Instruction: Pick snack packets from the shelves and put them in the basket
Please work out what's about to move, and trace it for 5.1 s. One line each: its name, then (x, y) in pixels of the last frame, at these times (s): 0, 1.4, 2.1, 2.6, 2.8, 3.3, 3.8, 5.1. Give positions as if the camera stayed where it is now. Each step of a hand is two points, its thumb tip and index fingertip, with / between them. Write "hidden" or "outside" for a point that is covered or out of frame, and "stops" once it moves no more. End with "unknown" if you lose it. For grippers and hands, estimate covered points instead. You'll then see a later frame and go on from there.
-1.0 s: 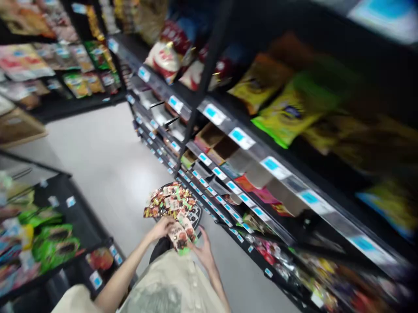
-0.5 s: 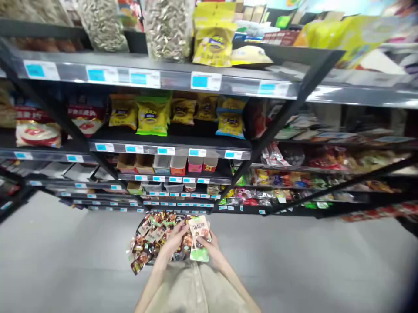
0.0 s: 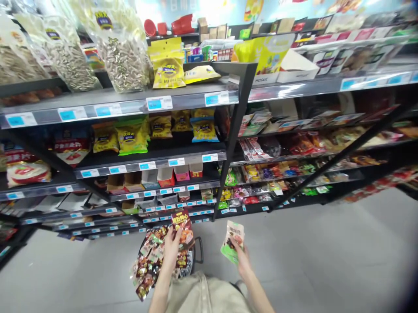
dark red snack packet: (182, 226) (169, 236) (168, 236) (172, 234) (193, 227) (195, 228) (194, 229) (178, 224)
white and green snack packet: (233, 241) (238, 248) stops
left hand: (182, 227)/(181, 225) (176, 229)/(175, 235) (178, 231)/(174, 238) (180, 228)/(178, 229) (186, 221)/(190, 224) (191, 222)/(194, 221) (191, 223)/(189, 218) (178, 224)/(177, 222)
right hand: (230, 238)/(232, 236) (235, 244)/(238, 243) stops

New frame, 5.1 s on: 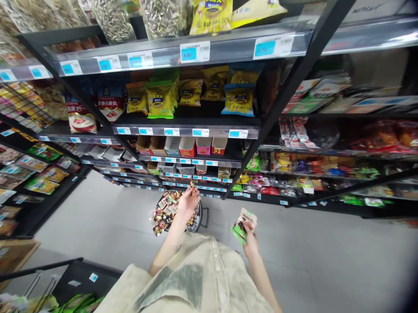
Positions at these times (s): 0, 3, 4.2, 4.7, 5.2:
white and green snack packet: (244, 225) (267, 230) (228, 215) (226, 213) (231, 217)
white and green snack packet: hidden hidden (248, 214) (253, 216) (239, 212)
left hand: (193, 189)/(193, 187) (216, 218)/(213, 218) (229, 213)/(228, 210) (225, 212)/(224, 207) (232, 215)/(231, 215)
right hand: (242, 222)/(246, 223) (267, 227)/(266, 227) (243, 218)/(241, 216) (251, 219)/(246, 215) (232, 217)/(237, 213)

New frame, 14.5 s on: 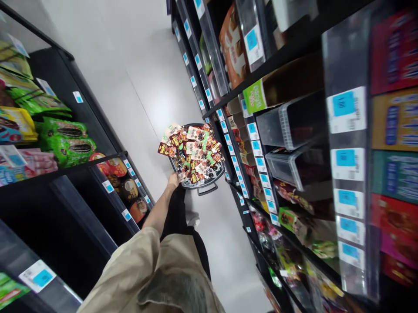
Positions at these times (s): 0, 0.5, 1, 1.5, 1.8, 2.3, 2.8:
white and green snack packet: hidden (192, 226) outside outside outside outside outside
left hand: (179, 178)/(180, 177) (185, 223)/(186, 221) outside outside outside outside outside

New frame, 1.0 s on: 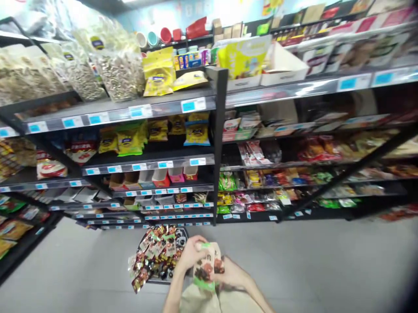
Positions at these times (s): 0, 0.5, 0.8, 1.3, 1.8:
white and green snack packet: (204, 266) (250, 259) (245, 247) (253, 244) (262, 246)
white and green snack packet: (218, 263) (278, 264) (289, 263) (295, 269) (298, 270)
left hand: (207, 253)/(207, 245) (256, 268)/(246, 261) (249, 253)/(238, 243) (257, 255)/(246, 242) (266, 258)/(255, 243)
right hand: (211, 277)/(210, 271) (268, 270)/(262, 267) (280, 265)/(272, 263) (289, 272)/(280, 268) (301, 271)/(285, 268)

